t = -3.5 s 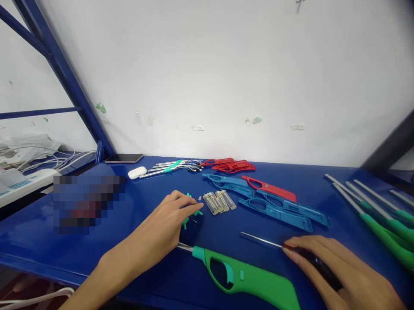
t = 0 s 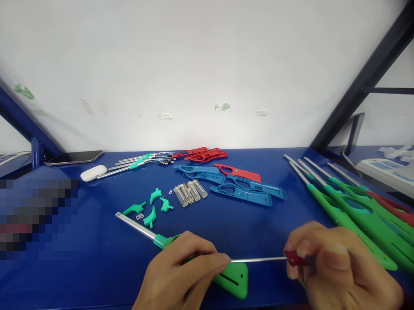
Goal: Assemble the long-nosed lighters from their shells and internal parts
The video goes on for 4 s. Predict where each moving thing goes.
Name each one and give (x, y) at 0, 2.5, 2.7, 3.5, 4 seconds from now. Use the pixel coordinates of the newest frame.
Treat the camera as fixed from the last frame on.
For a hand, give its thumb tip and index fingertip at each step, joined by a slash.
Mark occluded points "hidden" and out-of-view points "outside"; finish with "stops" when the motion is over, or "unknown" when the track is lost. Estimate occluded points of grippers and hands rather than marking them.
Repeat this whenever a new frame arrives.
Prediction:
green long-nosed lighter: (191, 258) (181, 265) (178, 265) (174, 255) (179, 252)
screwdriver with red and clear handle: (288, 258) hidden (254, 244) (238, 231) (249, 232)
left hand: (209, 261)/(231, 263) (233, 280)/(238, 267) (231, 273)/(235, 258) (217, 257)/(227, 244) (216, 257)/(224, 247)

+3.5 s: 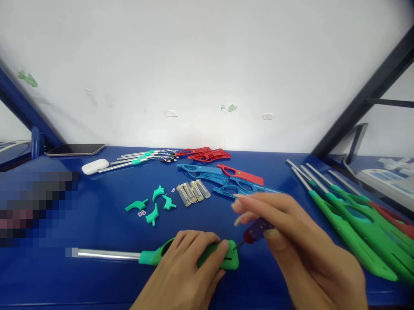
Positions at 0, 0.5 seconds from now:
right hand: (258, 226)/(235, 207) (262, 231)/(258, 217)

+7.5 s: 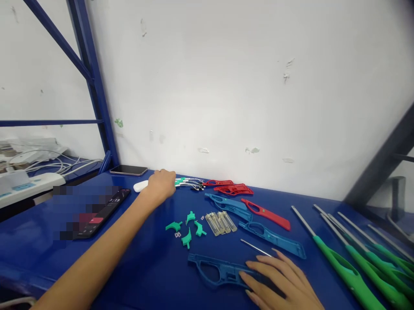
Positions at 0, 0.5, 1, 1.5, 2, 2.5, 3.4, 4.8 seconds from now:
metal nozzle tube with green collar and wires: (177, 183) (177, 208) (179, 264) (175, 298) (175, 303) (175, 301) (170, 300) (167, 300)

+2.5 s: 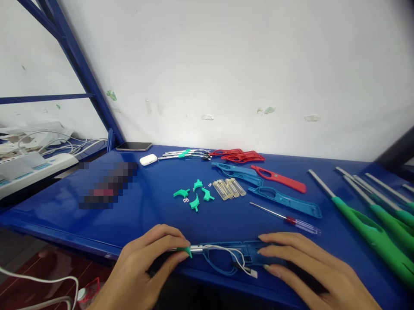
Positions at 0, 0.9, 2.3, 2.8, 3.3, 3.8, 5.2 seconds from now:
metal nozzle tube with green collar and wires: (186, 251) (181, 249) (177, 250) (177, 247) stops
green plastic trigger: (195, 202) (195, 202) (195, 202) (195, 202) (195, 202) (195, 203) (218, 255)
left hand: (185, 248)/(192, 250) (175, 250)/(193, 255) (192, 252)/(206, 250) (211, 241)/(226, 245) (211, 242)/(227, 243) (190, 203)/(192, 202) (197, 244)/(225, 251)
right hand: (272, 267)/(261, 258) (270, 264)/(260, 255) (270, 262)/(260, 258) (254, 280)/(253, 258) (249, 261)/(246, 257) (249, 262)/(246, 257) (252, 254)/(245, 257)

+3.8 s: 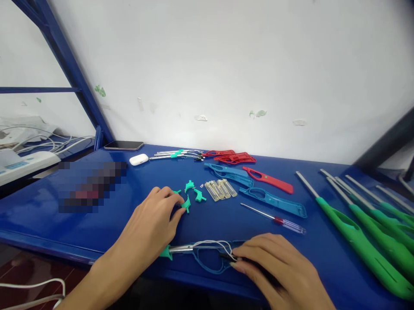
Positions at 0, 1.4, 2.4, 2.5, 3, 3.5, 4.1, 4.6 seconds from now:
green plastic trigger: (186, 205) (208, 258) (216, 256) (216, 256) (222, 259) (223, 261) stops
left hand: (181, 205)/(183, 204) (187, 248)/(214, 253) (188, 250)/(210, 252) (187, 250)/(211, 250) (201, 248)/(217, 260) (204, 248)/(218, 259) (204, 248)/(219, 259) (203, 246)/(222, 255)
right hand: (237, 264)/(235, 259) (241, 256)/(234, 259) (239, 259)/(232, 262) (240, 258)/(232, 261) (240, 258)/(236, 263) (239, 260)/(242, 270) (239, 264)/(244, 276) (238, 262)/(234, 262)

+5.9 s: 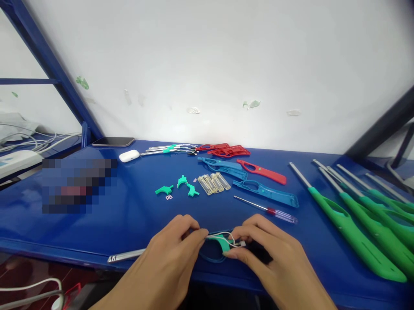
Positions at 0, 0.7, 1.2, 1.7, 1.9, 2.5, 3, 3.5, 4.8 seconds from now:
metal nozzle tube with green collar and wires: (163, 247) (161, 248) (158, 251) (162, 249) (161, 249) (161, 249) (162, 246) (166, 232) (166, 231)
left hand: (188, 238)/(209, 244) (177, 250)/(208, 234) (180, 248)/(217, 240) (186, 251)/(219, 245) (190, 247)/(222, 246) (215, 251)/(221, 251) (210, 245)/(218, 257) (203, 245)/(219, 247) (208, 249)/(221, 246)
right hand: (227, 244)/(231, 246) (224, 247)/(227, 247) (227, 244)/(223, 249) (232, 243)/(233, 250) (234, 243)/(235, 253) (239, 254)/(231, 259) (240, 253)/(227, 258) (244, 245)/(227, 245) (237, 226)/(225, 231)

